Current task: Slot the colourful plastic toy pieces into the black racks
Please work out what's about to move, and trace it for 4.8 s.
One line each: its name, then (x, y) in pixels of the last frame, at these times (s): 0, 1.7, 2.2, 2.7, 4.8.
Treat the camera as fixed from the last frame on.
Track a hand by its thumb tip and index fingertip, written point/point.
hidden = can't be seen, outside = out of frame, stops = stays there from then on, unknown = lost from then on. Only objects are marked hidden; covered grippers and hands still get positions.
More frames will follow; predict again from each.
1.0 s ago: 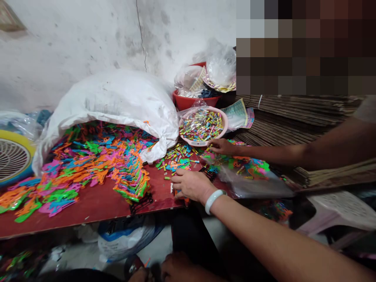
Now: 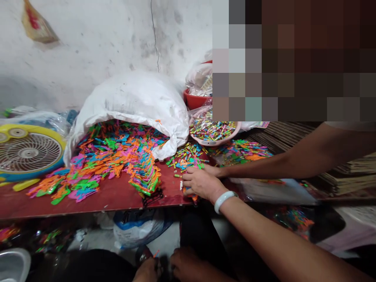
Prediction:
left hand: (160, 270)/(161, 272) (159, 267)/(161, 269) (165, 252)/(169, 247) (179, 230)/(182, 228) (187, 205)/(192, 202)

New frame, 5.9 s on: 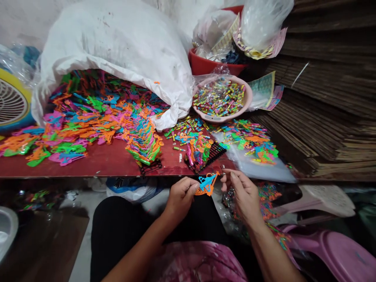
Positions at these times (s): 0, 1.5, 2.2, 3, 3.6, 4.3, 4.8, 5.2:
orange and blue plastic toy pieces: (206, 185) (209, 188) (214, 172) (213, 169) (208, 179) (213, 173) (208, 167) (205, 162)
left hand: (198, 184)/(201, 190) (203, 177)/(204, 189) (199, 171)/(198, 164) (198, 171)/(199, 166) (197, 185)/(202, 179) (196, 174)/(196, 166) (196, 169)/(197, 165) (197, 169)/(196, 165)
right hand: (232, 173)/(225, 170) (213, 191)/(206, 184) (212, 175)/(212, 175) (211, 177)/(210, 172) (204, 189)/(205, 177) (212, 178)/(211, 176) (206, 173)/(206, 172) (204, 168)/(205, 163)

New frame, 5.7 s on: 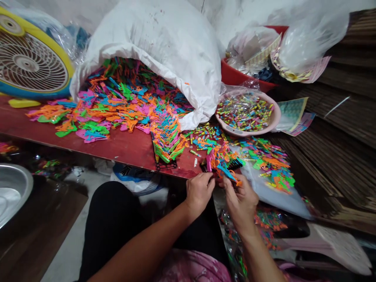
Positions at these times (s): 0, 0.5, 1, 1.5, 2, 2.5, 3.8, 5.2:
black rack with colourful toy pieces: (222, 161) (220, 162) (220, 163) (219, 163) (220, 162) (220, 162) (222, 162) (213, 156)
left hand: (213, 179)/(214, 176) (213, 180)/(215, 177) (213, 180)/(215, 176) (214, 179)/(214, 176) (213, 180)/(215, 179) (213, 179)/(215, 179) (221, 179)/(220, 175) (217, 183)/(215, 170)
right hand: (225, 181)/(226, 177) (223, 175)/(224, 179) (224, 178)/(225, 184) (225, 180)/(225, 185) (226, 178)/(230, 187) (226, 177)/(227, 183) (242, 155)/(240, 159) (222, 169)/(218, 161)

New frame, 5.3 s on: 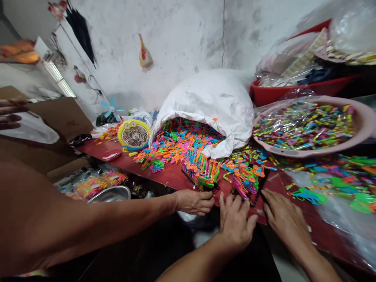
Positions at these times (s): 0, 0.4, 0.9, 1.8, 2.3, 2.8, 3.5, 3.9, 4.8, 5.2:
left hand: (258, 218)/(251, 201) (261, 214)/(255, 199) (253, 209)/(256, 200) (255, 208)/(257, 202) (256, 207)/(255, 203) (257, 208)/(255, 200) (256, 209)/(256, 200) (257, 208)/(257, 203) (257, 205)/(256, 203) (246, 196)/(239, 188)
right hand: (266, 202)/(261, 192) (267, 210)/(261, 204) (258, 199)/(261, 203) (260, 197)/(261, 206) (255, 197)/(259, 205) (254, 196)/(261, 204) (260, 196)/(263, 205) (259, 196)/(263, 206) (261, 196)/(266, 207) (260, 198)/(263, 206)

